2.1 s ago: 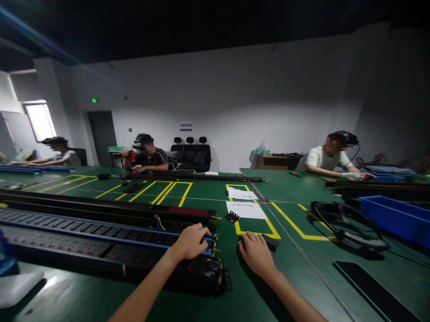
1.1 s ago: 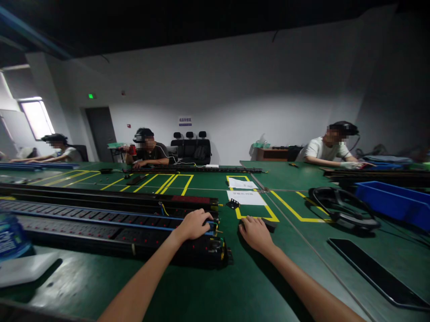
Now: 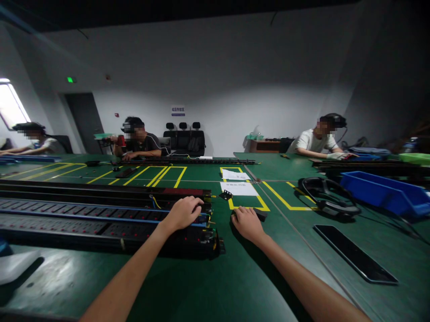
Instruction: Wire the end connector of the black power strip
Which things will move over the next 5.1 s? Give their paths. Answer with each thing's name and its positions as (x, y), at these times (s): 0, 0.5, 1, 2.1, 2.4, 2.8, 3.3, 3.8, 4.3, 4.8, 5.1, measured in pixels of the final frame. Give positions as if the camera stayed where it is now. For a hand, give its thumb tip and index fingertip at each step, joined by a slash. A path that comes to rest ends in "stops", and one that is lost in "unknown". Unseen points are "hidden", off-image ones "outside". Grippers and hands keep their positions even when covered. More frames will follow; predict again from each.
left hand: (200, 208)/(203, 206) (207, 213)/(207, 219) (209, 216)/(208, 223) (209, 218)/(206, 224) stops

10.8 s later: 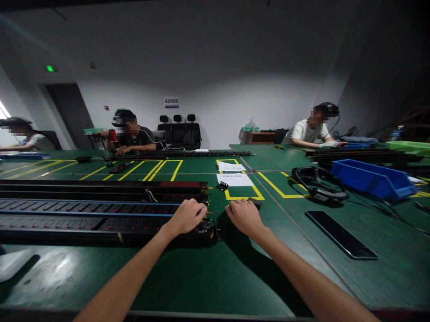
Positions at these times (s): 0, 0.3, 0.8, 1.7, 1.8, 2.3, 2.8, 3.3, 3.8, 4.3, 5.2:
black plastic end cap: hidden hidden hidden (230, 209) (227, 210) (220, 219) (217, 218) (214, 217) stops
right hand: (228, 207)/(233, 210) (225, 205)/(232, 209) (225, 205)/(233, 207) (229, 214)/(230, 197) (227, 216)/(226, 198) (232, 223)/(215, 205) (226, 221)/(212, 203) (218, 223)/(210, 203) (219, 224)/(211, 203) (226, 215)/(220, 214) (226, 222)/(214, 221)

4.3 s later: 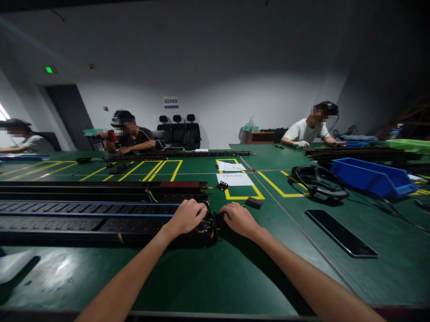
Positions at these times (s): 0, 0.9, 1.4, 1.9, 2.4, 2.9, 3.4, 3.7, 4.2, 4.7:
right hand: (227, 215)/(221, 214) (226, 222)/(214, 221) (225, 216)/(216, 211) stops

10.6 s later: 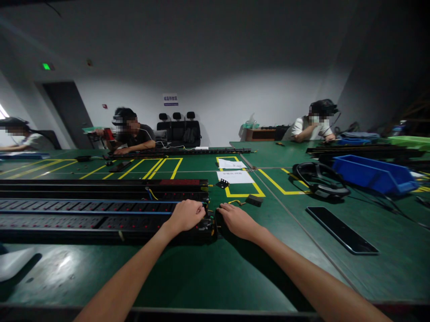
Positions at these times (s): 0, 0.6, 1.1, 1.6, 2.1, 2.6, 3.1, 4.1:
short yellow wire: (235, 201) (235, 201) (235, 201) (235, 201) (233, 202) (231, 203) (226, 197) (228, 198)
left hand: (201, 208)/(199, 216) (201, 208)/(198, 216) (201, 209)/(198, 216) (201, 207)/(198, 213) (201, 206)/(205, 204) stops
right hand: (225, 216)/(217, 210) (225, 216)/(217, 210) (225, 216)/(216, 210) (226, 216)/(216, 209) (228, 210)/(220, 205) (240, 203)/(239, 205) (230, 198)/(230, 203) (227, 201)/(227, 202)

